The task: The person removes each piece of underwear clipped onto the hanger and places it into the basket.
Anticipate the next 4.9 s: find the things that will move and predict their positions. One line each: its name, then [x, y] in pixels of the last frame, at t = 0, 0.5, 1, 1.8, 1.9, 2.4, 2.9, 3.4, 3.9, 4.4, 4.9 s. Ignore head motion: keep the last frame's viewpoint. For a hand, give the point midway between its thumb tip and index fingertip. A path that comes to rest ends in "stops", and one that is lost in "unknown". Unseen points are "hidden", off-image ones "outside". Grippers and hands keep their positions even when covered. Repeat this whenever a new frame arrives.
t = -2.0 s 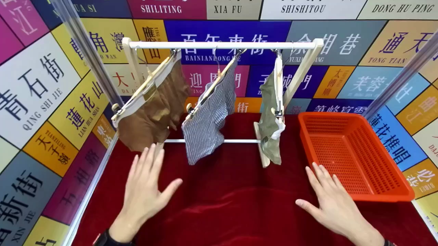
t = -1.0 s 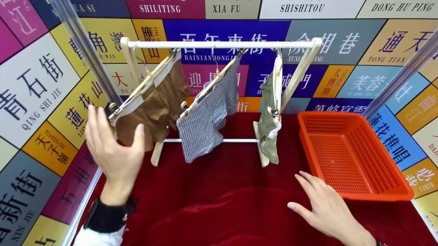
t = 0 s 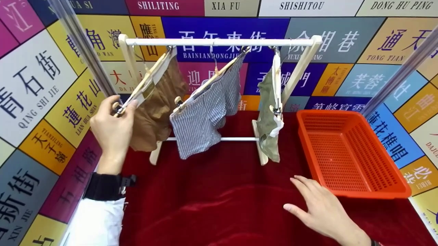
brown underwear with white waistband: [153, 106] [151, 108] [147, 109] [136, 131] [134, 135] [125, 146] [118, 159] [118, 165] [126, 174] [148, 179] [173, 185]
wooden clip hanger: [146, 80] [144, 79] [141, 79] [130, 99] [128, 101] [116, 116] [102, 133] [91, 143] [105, 152] [133, 155] [154, 160]
left hand: [133, 96] [134, 96] [128, 97] [108, 120] [106, 124] [87, 140] [68, 156] [58, 162] [70, 164] [97, 162] [121, 162]

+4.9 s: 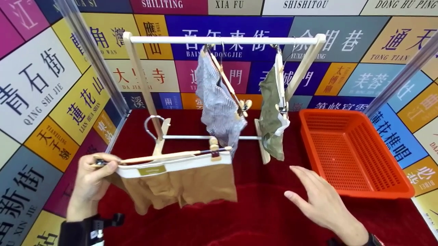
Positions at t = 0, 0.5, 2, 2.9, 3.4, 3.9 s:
brown underwear with white waistband: [177, 182] [196, 185] [234, 192] [243, 189] [246, 186] [247, 186]
wooden clip hanger: [157, 157] [186, 162] [235, 169] [246, 166] [250, 166] [252, 165]
left hand: [125, 159] [151, 161] [199, 164] [210, 163] [214, 163] [217, 163]
right hand: [292, 176] [290, 172] [286, 163] [296, 162] [299, 162] [301, 161]

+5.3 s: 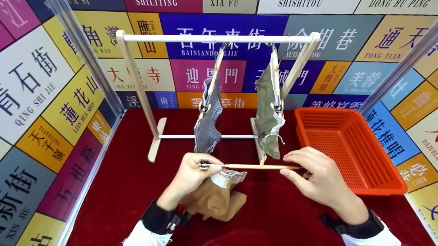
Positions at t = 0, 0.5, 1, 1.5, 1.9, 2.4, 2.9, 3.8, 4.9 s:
brown underwear with white waistband: [218, 197] [217, 197] [218, 197] [220, 197] [221, 198] [221, 206] stops
wooden clip hanger: [261, 167] [263, 167] [268, 166] [272, 166] [275, 166] [277, 168] [279, 167] [275, 168] [265, 170]
left hand: [227, 164] [229, 164] [230, 162] [229, 159] [233, 162] [236, 161] [239, 160] [245, 166] [233, 169]
right hand: [286, 162] [285, 165] [291, 164] [295, 165] stops

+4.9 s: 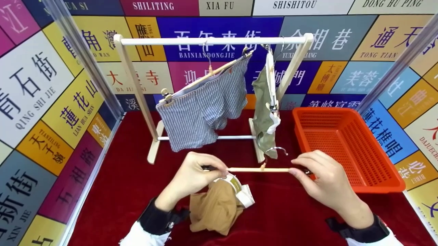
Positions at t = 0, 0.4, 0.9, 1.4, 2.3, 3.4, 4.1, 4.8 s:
brown underwear with white waistband: [219, 206] [219, 206] [219, 206] [219, 206] [215, 205] [213, 206] [213, 208] [224, 196]
wooden clip hanger: [262, 169] [252, 171] [226, 170] [204, 165] [195, 141] [175, 112] [150, 101] [139, 103]
left hand: [230, 169] [221, 170] [196, 174] [174, 174] [166, 162] [145, 138] [127, 131] [118, 130]
right hand: [294, 163] [297, 161] [290, 164] [265, 177] [236, 184] [230, 194] [233, 194] [240, 179]

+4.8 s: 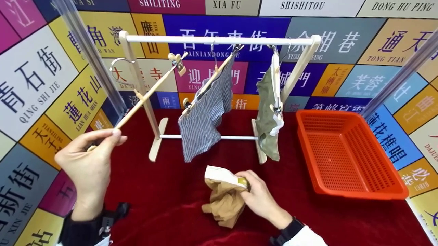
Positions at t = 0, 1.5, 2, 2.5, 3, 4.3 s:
brown underwear with white waistband: [225, 197] [268, 192] [279, 191] [292, 190] [311, 185] [348, 160]
wooden clip hanger: [143, 100] [143, 79] [146, 71] [149, 70] [149, 73] [148, 75]
left hand: [121, 127] [132, 100] [137, 88] [141, 87] [139, 87] [138, 100]
right hand: [241, 180] [287, 174] [303, 173] [318, 172] [339, 167] [380, 143]

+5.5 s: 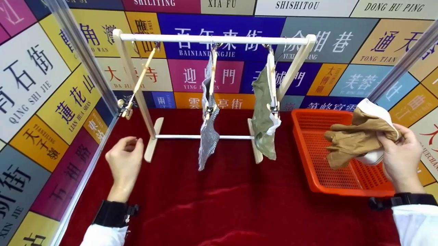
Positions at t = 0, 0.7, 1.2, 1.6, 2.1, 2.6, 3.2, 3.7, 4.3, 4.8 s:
brown underwear with white waistband: [360, 135] [350, 141] [331, 162] stops
left hand: [144, 135] [150, 141] [157, 143] [164, 139] [179, 139] [190, 139] [205, 130] [220, 111] [221, 95] [217, 95]
right hand: [384, 125] [371, 127] [366, 134] [364, 140] [360, 147] [355, 152] [352, 154] [349, 155] stops

